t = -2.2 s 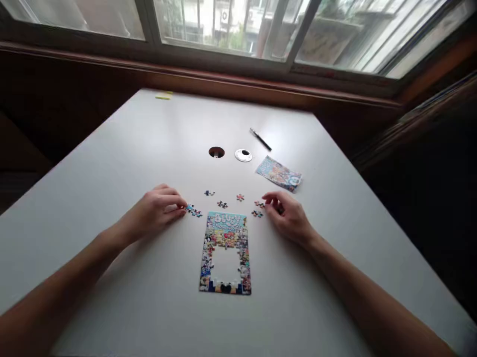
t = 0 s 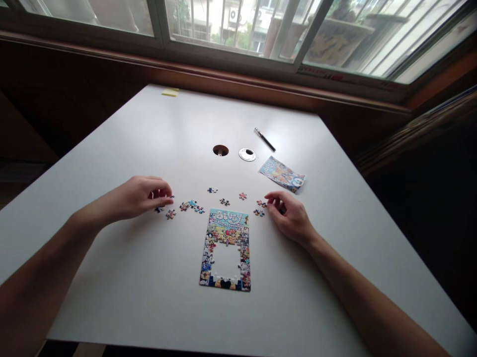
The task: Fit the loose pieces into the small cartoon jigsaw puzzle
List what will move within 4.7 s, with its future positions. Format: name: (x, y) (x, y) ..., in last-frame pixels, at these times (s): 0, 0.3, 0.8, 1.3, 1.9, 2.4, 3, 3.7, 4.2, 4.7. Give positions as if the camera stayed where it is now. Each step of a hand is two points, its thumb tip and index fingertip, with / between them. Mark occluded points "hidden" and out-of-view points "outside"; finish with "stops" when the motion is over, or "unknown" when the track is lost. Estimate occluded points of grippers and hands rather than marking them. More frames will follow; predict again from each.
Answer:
pink and orange puzzle piece: (243, 196) (243, 196) (243, 196) (243, 196) (243, 196) (243, 196) (238, 191) (238, 199) (227, 230) (219, 231)
dark blue puzzle piece: (159, 209) (162, 208) (162, 205) (161, 204) (169, 203) (163, 207) hidden hidden hidden (162, 211)
left hand: (172, 205)/(169, 202) (162, 215)/(161, 216) (162, 209)/(163, 208) (162, 208)/(163, 206) (168, 209)/(172, 202) (168, 211)/(167, 212) (177, 198)/(170, 204) (177, 197)/(171, 203) (177, 196)/(173, 201) (214, 237)/(226, 231)
right hand: (270, 205)/(266, 199) (270, 205)/(266, 199) (270, 205)/(266, 199) (270, 205)/(266, 199) (270, 205)/(266, 199) (270, 203)/(267, 198) (238, 189)/(236, 190) (236, 198)/(237, 197) (233, 231)/(234, 215) (223, 234)/(227, 218)

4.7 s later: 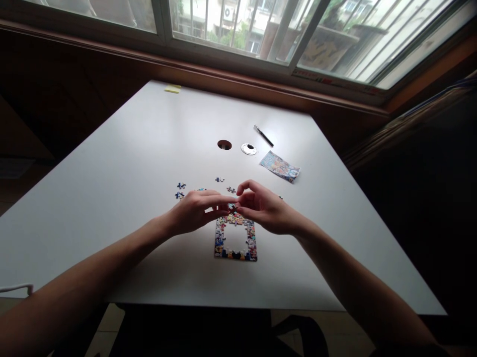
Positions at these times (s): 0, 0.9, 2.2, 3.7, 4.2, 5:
pink and orange puzzle piece: (233, 208) (231, 220) (225, 227) stops
left hand: (228, 214)/(239, 208) (221, 214)/(227, 213) (221, 223)/(223, 226) (200, 199)/(207, 194) (199, 195)/(199, 193) (202, 188)/(206, 187)
right hand: (237, 210)/(239, 199) (236, 223)/(235, 224) (235, 228)/(227, 229) (265, 193)/(264, 182) (267, 194)/(264, 191) (267, 194)/(264, 191)

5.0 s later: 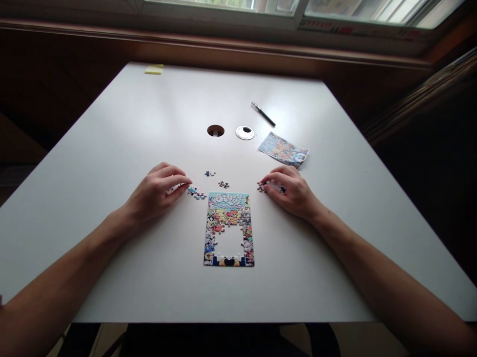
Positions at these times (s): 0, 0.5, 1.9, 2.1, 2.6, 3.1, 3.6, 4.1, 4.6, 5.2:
dark multicolored puzzle piece: (224, 184) (226, 185) (256, 208) (254, 200) (268, 204) (266, 204) (266, 204) (277, 187) (288, 177) (290, 176)
blue and white puzzle piece: (209, 174) (209, 174) (209, 174) (210, 173) (210, 171) (221, 177) (214, 178) stops
left hand: (187, 186)/(192, 185) (224, 186)/(225, 188) (257, 212)/(252, 218) (245, 196)/(243, 199) (210, 170)/(212, 172) (217, 180)/(218, 179) (213, 176)/(213, 179) (236, 183)/(240, 182) (257, 187)/(254, 195) (258, 191)/(260, 197)
right hand: (266, 186)/(263, 183) (267, 183)/(266, 182) (264, 211)/(261, 212) (265, 204)/(263, 206) (276, 199)/(280, 205) (273, 201)/(277, 205) (273, 200)/(278, 205) (285, 186)/(284, 190) (294, 178)/(292, 181) (296, 177)/(296, 180)

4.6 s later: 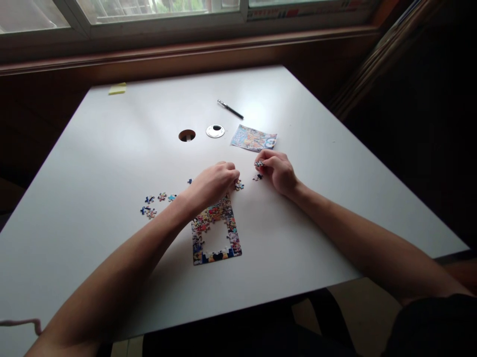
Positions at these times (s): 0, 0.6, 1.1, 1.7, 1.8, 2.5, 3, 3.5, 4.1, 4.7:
dark multicolored puzzle piece: (259, 165) (260, 163) (260, 163) (261, 162) (261, 161) (261, 161) (273, 152) (271, 153) (262, 156) (221, 211)
pink patterned puzzle piece: (237, 180) (233, 184) (234, 180) (216, 185) (191, 175) (180, 184) stops
light multicolored puzzle piece: (239, 186) (239, 186) (239, 186) (239, 186) (239, 186) (239, 186) (239, 186) (239, 186) (243, 176) (240, 177)
navy and cream puzzle piece: (257, 178) (257, 178) (257, 178) (257, 178) (257, 178) (257, 178) (258, 175) (222, 171) (219, 174) (217, 177)
left hand: (232, 180)/(231, 189) (234, 184)/(238, 189) (232, 181)/(236, 180) (219, 184)/(224, 181) (197, 176)/(199, 172) (192, 179)/(190, 180) (258, 177)/(258, 179) (224, 171)/(225, 171) (241, 170)/(244, 173) (216, 213)/(218, 206)
right hand: (263, 164)/(262, 168) (264, 163)/(265, 165) (264, 162)/(265, 165) (265, 162)/(266, 164) (264, 162)/(266, 164) (265, 161)/(268, 162) (277, 142)/(280, 153) (274, 152)/(278, 152) (268, 157)/(269, 157) (227, 209)/(228, 212)

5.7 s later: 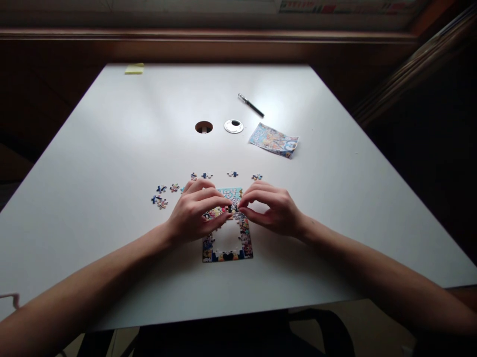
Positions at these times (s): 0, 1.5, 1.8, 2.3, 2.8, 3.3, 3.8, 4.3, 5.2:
dark multicolored puzzle piece: (234, 208) (228, 220) stops
left hand: (227, 212)/(233, 205) (219, 219)/(229, 216) (221, 219)/(228, 217) (187, 175)/(182, 185) (147, 171)/(147, 180) (156, 177)/(154, 185) (157, 179)/(155, 185) (165, 187)/(170, 181) (182, 171)/(185, 174)
right hand: (244, 209)/(242, 209) (236, 221)/(233, 222) (236, 226)/(232, 226) (264, 180)/(257, 170) (264, 179)/(257, 176) (263, 181)/(261, 179) (258, 185)/(256, 180) (260, 179)/(260, 179) (262, 176)/(259, 176)

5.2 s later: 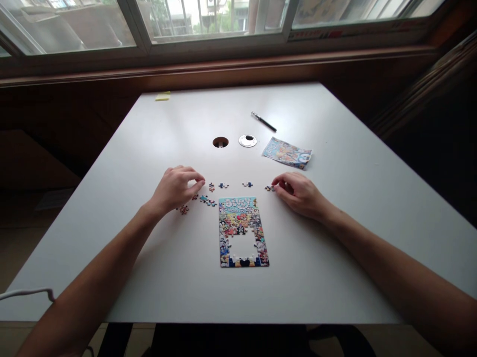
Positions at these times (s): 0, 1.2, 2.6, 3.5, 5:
light multicolored puzzle piece: (270, 188) (270, 188) (270, 188) (272, 189) (254, 232)
left hand: (203, 181)/(205, 184) (194, 198)/(190, 196) (204, 201)/(212, 195) (201, 194)/(211, 185) (200, 194)/(210, 186)
right hand: (277, 187)/(274, 187) (275, 190)/(273, 189) (276, 191)/(273, 188) (274, 192)/(274, 191) (264, 231)/(259, 230)

